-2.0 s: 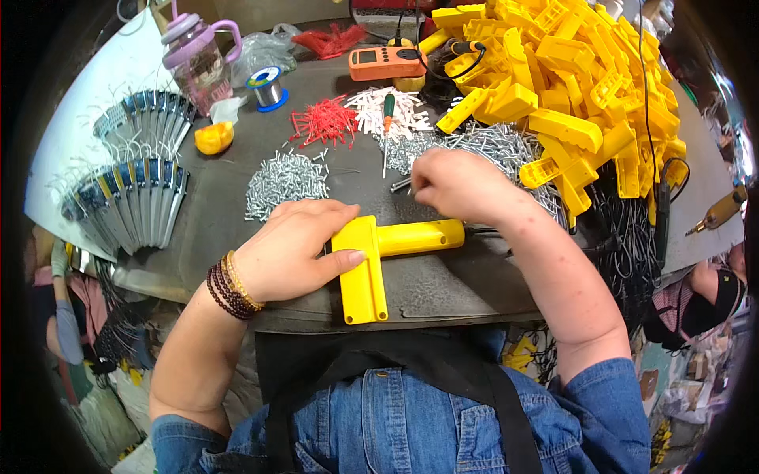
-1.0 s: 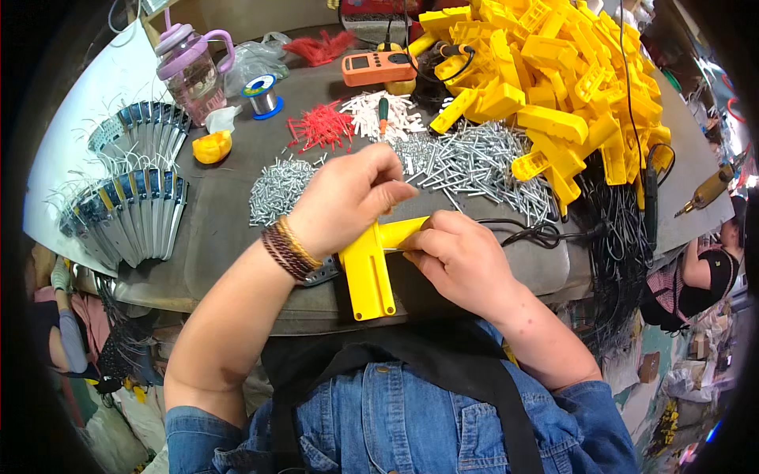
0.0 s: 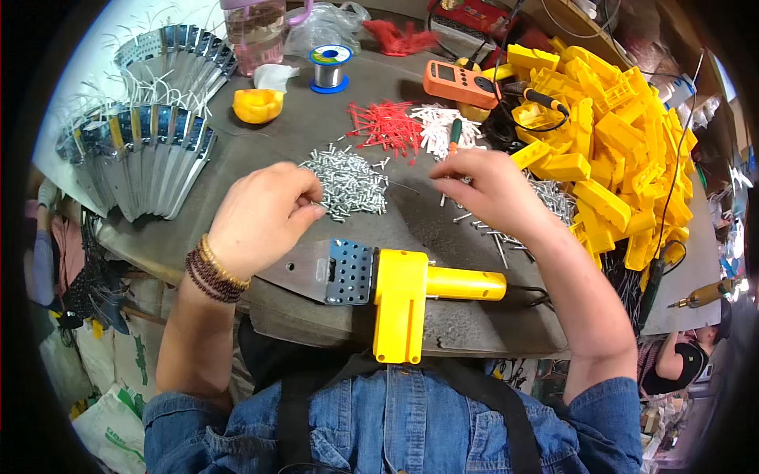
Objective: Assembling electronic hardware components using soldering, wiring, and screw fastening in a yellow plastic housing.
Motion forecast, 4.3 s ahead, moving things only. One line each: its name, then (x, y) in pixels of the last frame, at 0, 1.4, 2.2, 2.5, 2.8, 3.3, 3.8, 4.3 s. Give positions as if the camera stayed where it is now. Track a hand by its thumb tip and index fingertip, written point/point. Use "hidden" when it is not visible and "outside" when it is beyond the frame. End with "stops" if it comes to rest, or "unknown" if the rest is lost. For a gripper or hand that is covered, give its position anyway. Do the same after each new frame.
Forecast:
yellow welding tool with metal plate and black cord: (401, 280) (401, 280) (401, 280) (401, 280) (401, 280) (401, 280) (410, 323) (407, 327)
left hand: (328, 213)/(325, 201) (386, 371)/(385, 355) (289, 216)/(283, 209) (277, 208)/(273, 209) (364, 234)/(368, 221) (404, 246)/(401, 239) (450, 293)/(450, 266) (447, 293)/(448, 266)
right hand: (445, 188)/(442, 174) (456, 230)/(453, 213) (489, 247)/(484, 238) (500, 294)/(496, 284) (495, 282)/(495, 275) (380, 170)/(378, 161) (485, 265)/(484, 257) (477, 270)/(480, 263)

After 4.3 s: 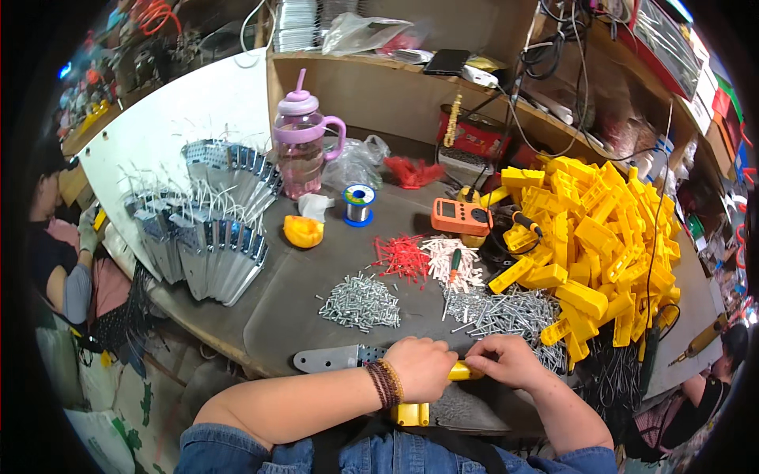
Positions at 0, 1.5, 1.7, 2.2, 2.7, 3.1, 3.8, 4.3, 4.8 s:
yellow welding tool with metal plate and black cord: (412, 408) (417, 369) (409, 374) stops
white strip of green stickers: hidden hidden hidden hidden hidden hidden (327, 235) (360, 318) (394, 354)
left hand: (444, 382)/(446, 362) (375, 398)/(384, 350) (337, 375)/(338, 334) (291, 344)/(290, 326) (293, 348)/(291, 329) (295, 346)/(291, 325) (289, 339)/(287, 323) (291, 304)/(298, 285) (415, 356)/(413, 346)
right hand: (468, 364)/(472, 359) (413, 284)/(413, 274) (335, 219)/(337, 211) (297, 198)/(293, 189) (296, 172)/(298, 171) (298, 167)/(295, 161) (309, 217)/(312, 209) (345, 314)/(339, 297) (439, 363)/(442, 353)

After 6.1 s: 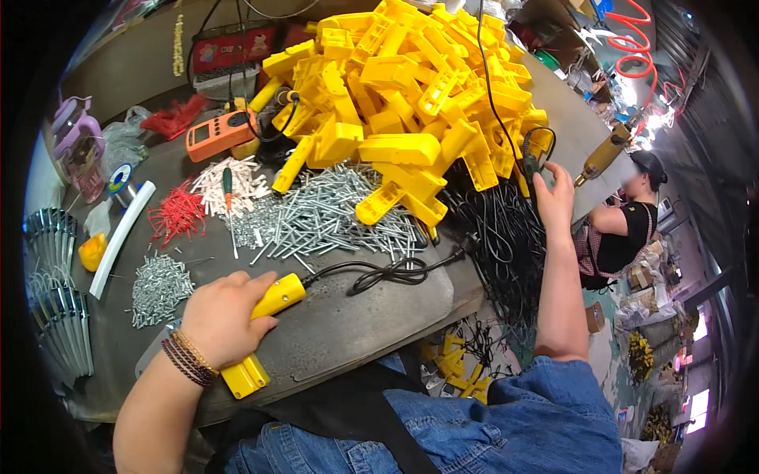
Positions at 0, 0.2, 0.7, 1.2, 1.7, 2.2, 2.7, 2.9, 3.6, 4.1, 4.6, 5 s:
yellow welding tool with metal plate and black cord: (243, 355) (243, 359) (248, 367) (269, 371) (273, 372) (277, 374) (281, 377) (284, 372) (276, 337) (283, 339) (287, 349) (249, 335)
dark electric screwdriver: (535, 184) (534, 184) (460, 261) (230, 255) (222, 231) (189, 237) (176, 242) (104, 326) (111, 414) (108, 438) (119, 443) hidden
left hand: (271, 326)/(271, 276) (273, 325)/(279, 271) (284, 322)/(274, 269) (295, 310)/(291, 283) (296, 313)/(285, 291) unknown
right hand: (531, 183)/(541, 172) (534, 200)/(545, 180) (480, 269)/(497, 187) (315, 293)/(297, 193) (290, 262)/(265, 175) (280, 232)/(266, 165) (284, 198)/(257, 153) (367, 201)/(275, 191) (283, 458)/(202, 348) outside/(196, 438) outside/(206, 463) (156, 380)/(128, 255)

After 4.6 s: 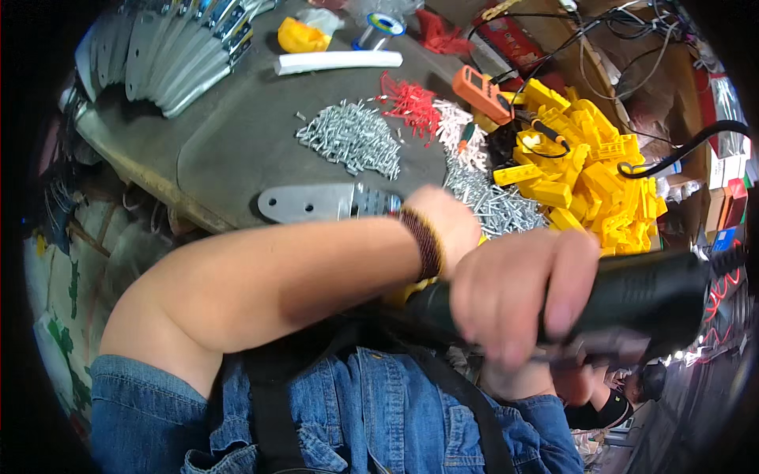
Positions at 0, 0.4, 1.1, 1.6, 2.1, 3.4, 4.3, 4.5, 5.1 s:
yellow welding tool with metal plate and black cord: (409, 288) (416, 255) (417, 259) (428, 254) (413, 265) (395, 272) (373, 268) (373, 268) (390, 272)
dark electric screwdriver: (563, 302) (600, 206) (576, 178) (567, 326) (527, 313) (514, 317) (515, 328) (516, 326) (514, 320)
left hand: (465, 254)/(453, 250) (422, 265)/(393, 242) (429, 264)/(394, 238) (396, 314)/(439, 246) (355, 317)/(426, 260) (373, 282)/(412, 237) (442, 180)/(438, 177) (440, 180)/(437, 180) (352, 260)/(359, 252)
right hand: (573, 403)/(561, 360) (581, 273)/(576, 168) (593, 226)/(540, 140) (590, 366)/(572, 325) (564, 326)/(563, 300) (550, 336)/(545, 310) (542, 355)/(550, 306) (541, 354)/(549, 304) (552, 345)/(557, 302)

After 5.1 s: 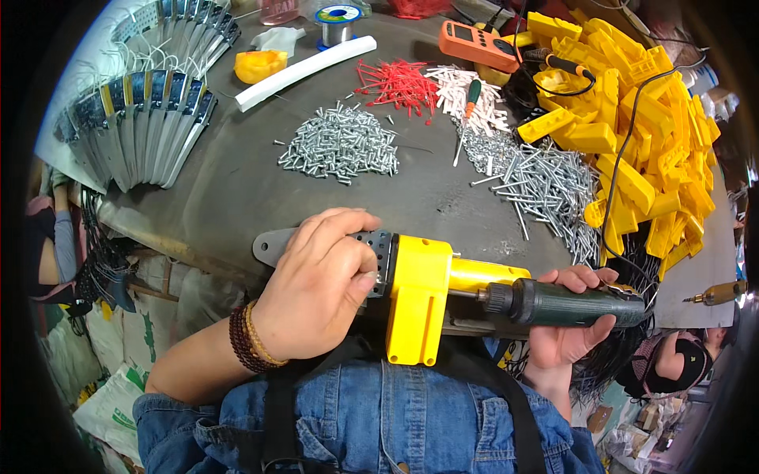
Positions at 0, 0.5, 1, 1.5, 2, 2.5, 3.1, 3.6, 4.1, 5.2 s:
dark electric screwdriver: (566, 306) (562, 308) (559, 310) (563, 316) (594, 296) (582, 276) (580, 281) (574, 279) stops
left hand: (358, 277)/(360, 268) (364, 291)/(360, 277) (364, 292)/(364, 276) (378, 293)/(365, 285) (385, 303)/(369, 287) (389, 301)/(367, 273) (444, 132)/(446, 132) (457, 133)/(456, 128) (372, 235)/(371, 227) (374, 250)/(378, 238)
right hand: (611, 334)/(616, 275) (603, 339)/(610, 288) (597, 344)/(607, 294) (596, 357)/(614, 300) (626, 332)/(639, 279) (621, 300)/(622, 244) (613, 295)/(610, 247) (609, 296)/(605, 248) (620, 299)/(614, 246) (622, 297)/(617, 247)

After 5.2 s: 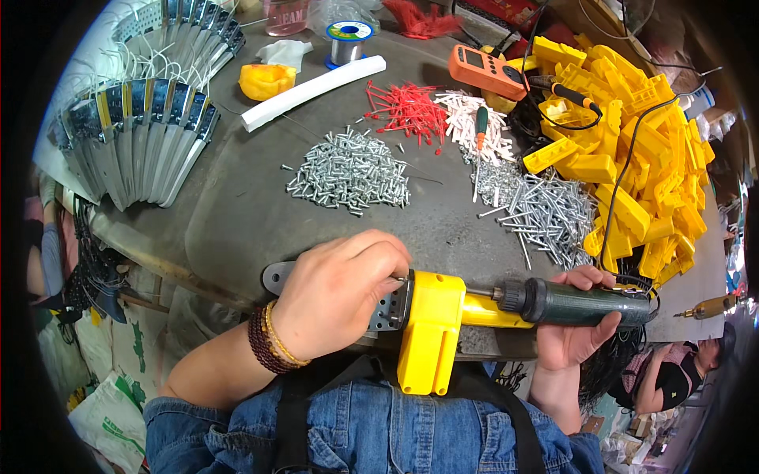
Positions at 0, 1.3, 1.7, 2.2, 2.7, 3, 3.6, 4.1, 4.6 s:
yellow welding tool with metal plate and black cord: (434, 305) (394, 298) (290, 234) (293, 191) (213, 307) (188, 331) (169, 351) (185, 373) (185, 373)
dark electric screwdriver: (576, 305) (657, 297) stops
left hand: (386, 285)/(391, 274) (333, 324)/(345, 267) (235, 250)/(250, 226) (276, 282)/(243, 211) (200, 384)/(122, 261) (263, 363)/(261, 353) (149, 358)/(150, 357) (247, 380)/(239, 362) (262, 356)/(259, 347)
right hand: (618, 324)/(614, 278) (627, 312)/(627, 296) (568, 248)/(572, 230) (502, 62)/(513, 59) (465, 53)/(460, 36) (347, 432)/(248, 379) unknown

